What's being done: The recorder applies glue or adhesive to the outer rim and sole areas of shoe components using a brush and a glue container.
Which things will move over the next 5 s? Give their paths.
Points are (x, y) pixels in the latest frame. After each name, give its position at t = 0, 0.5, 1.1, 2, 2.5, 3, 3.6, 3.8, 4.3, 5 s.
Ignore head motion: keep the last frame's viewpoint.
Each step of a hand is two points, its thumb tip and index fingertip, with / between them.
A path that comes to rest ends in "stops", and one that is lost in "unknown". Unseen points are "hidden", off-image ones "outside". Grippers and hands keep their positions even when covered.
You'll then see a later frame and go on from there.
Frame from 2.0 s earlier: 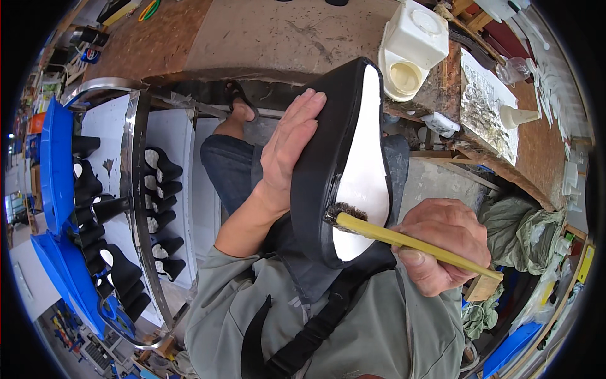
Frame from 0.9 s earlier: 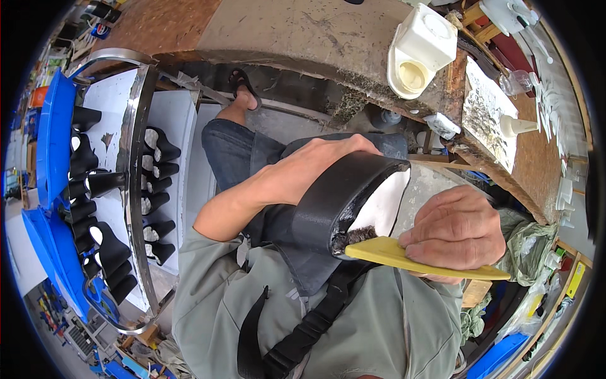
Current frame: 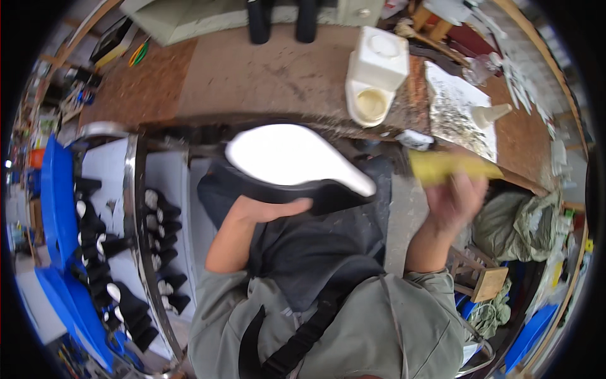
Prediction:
yellow glue brush: (450, 167) (389, 117) (408, 124) (394, 196) (382, 191) (386, 284) (409, 291) (430, 251) (408, 126) (304, 167)
black and white wedge sole: (295, 166) (272, 146) (311, 147) (327, 182) (309, 165) (275, 157) (279, 159) (282, 155) (290, 187) (243, 115)
left hand: (308, 202)/(307, 149) (258, 153)/(288, 136) (309, 180)/(316, 160) (316, 232)/(326, 207) (326, 219)/(328, 186) (292, 212)/(282, 140) (250, 172)/(275, 131) (250, 167)/(276, 129) (282, 220)/(293, 165) (217, 150)/(243, 115)
right hand: (450, 171)/(440, 171) (382, 117)/(382, 114) (400, 118)/(397, 120) (383, 219)/(388, 182) (382, 226)/(383, 209) (414, 269)/(398, 248) (413, 280)/(406, 278) (429, 277)/(423, 256) (380, 181)/(368, 129) (281, 162)/(280, 151)

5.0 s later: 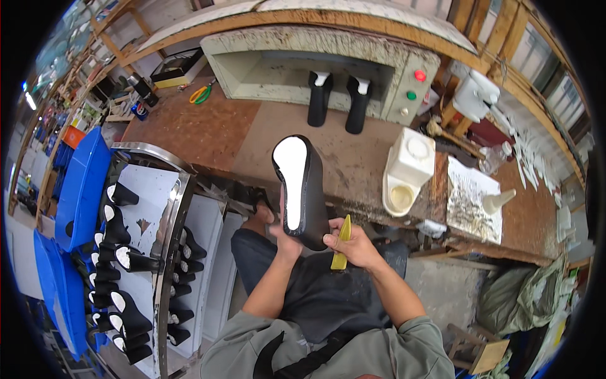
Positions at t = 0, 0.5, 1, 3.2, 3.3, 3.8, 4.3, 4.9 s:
yellow glue brush: (342, 244) (359, 228) (375, 229) (436, 208) (427, 197) (423, 204) (418, 202) (418, 200)
black and white wedge sole: (299, 189) (284, 86) (293, 92) (293, 92) (293, 92) (293, 92) (281, 92) (284, 92)
black and white wedge sole: (137, 260) (137, 260) (137, 260) (353, 245) (324, 218) (325, 169) stops
left hand: (276, 215)/(300, 190) (290, 102)/(277, 95) (183, 194)/(167, 194) (344, 237)/(340, 212) (329, 220)/(319, 188) (336, 143)/(320, 135) (287, 107)/(274, 97) (328, 118)/(317, 98)
right hand: (325, 237)/(323, 227) (343, 218)/(344, 211) (373, 213)/(369, 222) (439, 201)/(435, 199) (432, 194)/(428, 194) (424, 199)/(421, 202) (417, 198)/(415, 200) (419, 195)/(416, 198)

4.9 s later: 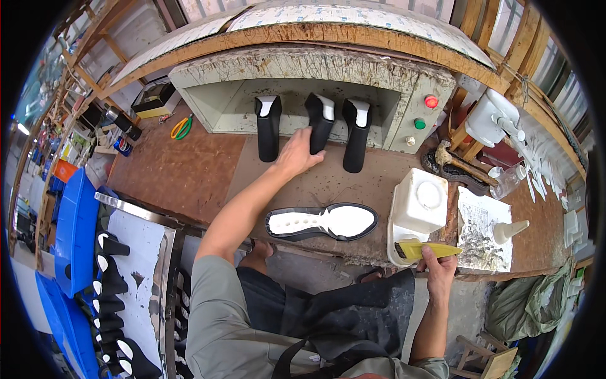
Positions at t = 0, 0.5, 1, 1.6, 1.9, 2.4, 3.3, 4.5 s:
yellow glue brush: (426, 250) (437, 251) (427, 252) (431, 250) (435, 244) (435, 244) (439, 246) (422, 261)
black and white wedge sole: (268, 126) (268, 126) (268, 126) (292, 111) (275, 118) (277, 125) (272, 127) (272, 127)
black and white wedge sole: (321, 223) (321, 223) (300, 221) (294, 212) (294, 212) (294, 212) (294, 212) (328, 288)
black and white wedge sole: (320, 122) (320, 128) (320, 128) (320, 128) (320, 128) (320, 128) (311, 128) (310, 139)
left hand: (323, 153)/(309, 129) (318, 181)/(301, 157) (310, 247)/(292, 212) (301, 146)/(286, 129) (288, 133)/(268, 118) (280, 142)/(253, 128) (315, 145)/(298, 139) (353, 291)/(344, 264)
right hand: (427, 246)/(423, 247) (436, 248)/(433, 247) (425, 252)/(424, 249) (427, 247)/(427, 246) (434, 243)/(433, 242) (434, 243)/(432, 241) (440, 243)/(436, 243) (418, 260)/(419, 255)

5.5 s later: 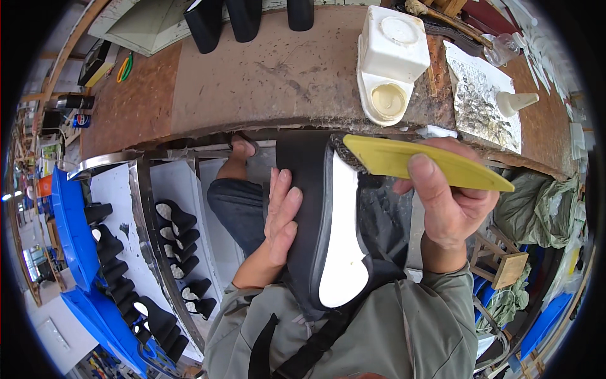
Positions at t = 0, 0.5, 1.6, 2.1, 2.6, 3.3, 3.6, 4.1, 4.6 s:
yellow glue brush: (421, 163) (398, 275) (379, 336) (388, 344) (413, 336) (425, 305) (460, 127) (410, 115) (438, 136)
black and white wedge sole: (327, 223) (314, 239) (326, 250) (345, 260) (354, 270) (337, 219) (279, 163) (298, 153) (329, 155)
left hand: (325, 217)/(305, 201) (307, 237)/(269, 217) (314, 234)/(286, 224) (342, 252)/(330, 212) (357, 268)/(363, 225) (326, 217)/(337, 173) (279, 203)/(290, 146) (286, 161)/(313, 139) (324, 193)/(337, 163)
right hand: (413, 167)/(415, 150) (383, 277)/(390, 267) (366, 336)/(374, 330) (379, 344)/(382, 339) (419, 348)/(407, 333) (414, 307)/(407, 303) (461, 130)/(454, 128) (402, 113)/(402, 109) (442, 130)/(434, 126)

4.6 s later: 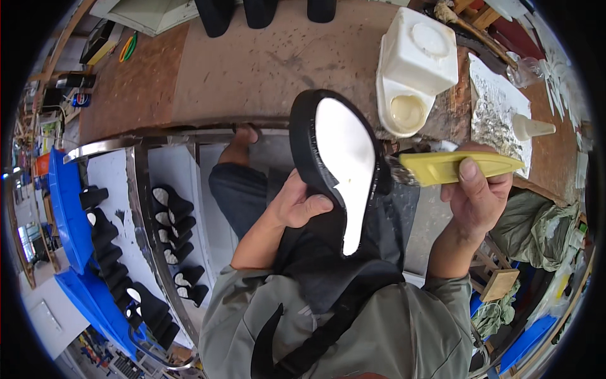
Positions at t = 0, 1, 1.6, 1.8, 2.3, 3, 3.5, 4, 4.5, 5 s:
yellow glue brush: (454, 167) (437, 287) (417, 337) (412, 352) (412, 356) (417, 241) (288, 170) (365, 158) (381, 139) (350, 158)
black and white wedge sole: (336, 166) (343, 241) (302, 277) (301, 283) (287, 282) (225, 235) (170, 111) (160, 25) (176, 21) (176, 21)
black and white wedge sole: hidden hidden hidden hidden hidden (97, 235) (97, 235) (97, 235) (97, 235) (94, 220)
left hand: (328, 207)/(343, 174) (336, 286)/(351, 238) (313, 285)/(292, 180) (292, 276)/(283, 178) (271, 275)/(280, 177) (232, 248)/(263, 162) (237, 142)/(205, 124) (181, 34)/(167, 32) (96, 197)/(87, 207) (91, 180)/(85, 193)
right hand: (461, 162)/(452, 154) (443, 304)/(438, 278) (431, 343)/(426, 320) (436, 342)/(432, 330) (410, 363)/(417, 350) (410, 237)/(397, 224) (266, 179)/(273, 145) (345, 146)/(348, 130) (383, 107)/(378, 121) (343, 131)/(345, 145)

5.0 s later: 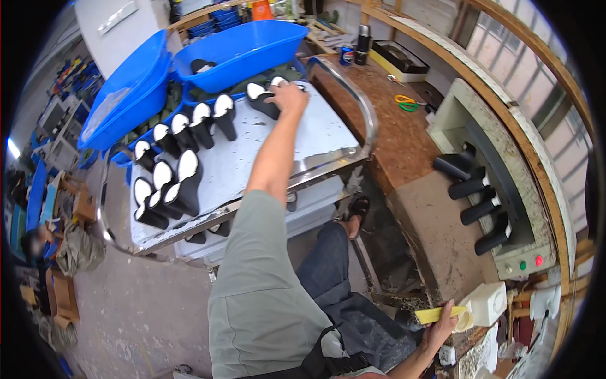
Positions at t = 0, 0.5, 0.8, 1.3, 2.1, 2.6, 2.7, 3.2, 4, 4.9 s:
yellow glue brush: (439, 314) (434, 323) (435, 329) (441, 336) (454, 333) (453, 336) (455, 341) (456, 338) (449, 355) (450, 354)
black and white wedge sole: (468, 185) (468, 185) (468, 185) (468, 185) (468, 185) (468, 176) (463, 165) (456, 162) (463, 173) hidden
black and white wedge sole: (454, 164) (454, 164) (454, 164) (465, 162) (439, 135) (452, 139) (452, 139) (452, 139) (452, 139) (473, 164)
black and white wedge sole: (287, 90) (347, 141) (435, 205) stops
black and white wedge sole: (262, 99) (335, 121) (439, 185) (455, 185) stops
left hand: (310, 97)/(290, 86) (317, 175)/(317, 150) (409, 212)/(422, 196) (447, 175)/(448, 159) (422, 141)/(414, 117) (462, 185)/(458, 167) (455, 172)/(454, 159) (447, 166)/(440, 144) (454, 182)/(451, 167) (479, 185)/(475, 173)
right hand: (453, 302)/(442, 307) (447, 312)/(437, 314) (447, 321)/(439, 321) (453, 328)/(444, 329) (466, 326)/(456, 328) (465, 330)/(456, 330) (467, 334)/(459, 334) (469, 333)/(459, 332) (465, 352)/(457, 350) (463, 349)/(455, 347)

